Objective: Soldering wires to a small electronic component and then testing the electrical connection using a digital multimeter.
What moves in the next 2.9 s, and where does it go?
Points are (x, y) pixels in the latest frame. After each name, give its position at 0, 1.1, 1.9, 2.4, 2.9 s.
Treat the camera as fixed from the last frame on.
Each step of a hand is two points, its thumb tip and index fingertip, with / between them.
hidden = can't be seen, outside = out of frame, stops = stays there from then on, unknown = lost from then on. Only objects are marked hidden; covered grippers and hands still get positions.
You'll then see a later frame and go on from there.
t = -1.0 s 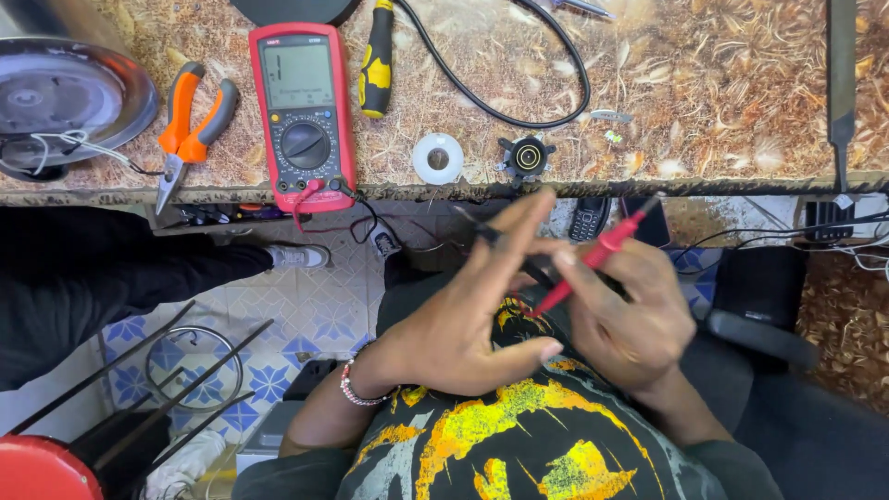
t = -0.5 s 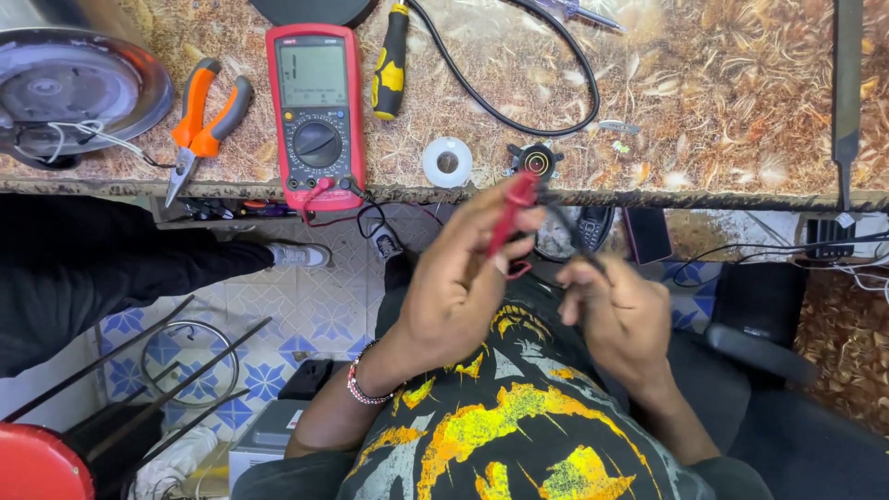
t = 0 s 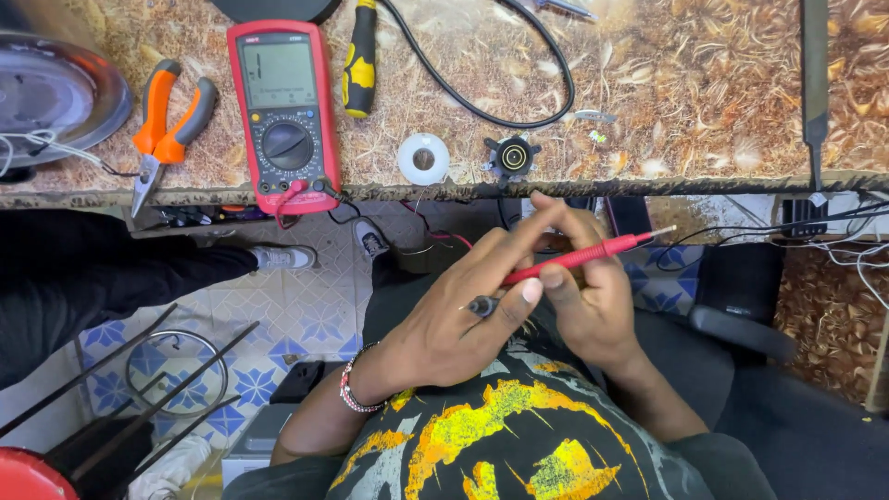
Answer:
red multimeter probe: (583, 256) (414, 254) (758, 255) (557, 293) (541, 276)
black multimeter probe: (482, 306) (591, 249) (418, 310) (451, 314) (467, 333)
left hand: (532, 287)/(547, 206) (457, 286)/(423, 177) (447, 265)/(453, 280) (491, 263)/(495, 293) (497, 282)/(496, 271)
right hand: (551, 275)/(538, 218) (569, 291)/(550, 297) (685, 302)/(711, 262) (603, 335)/(529, 277) (520, 293)/(514, 268)

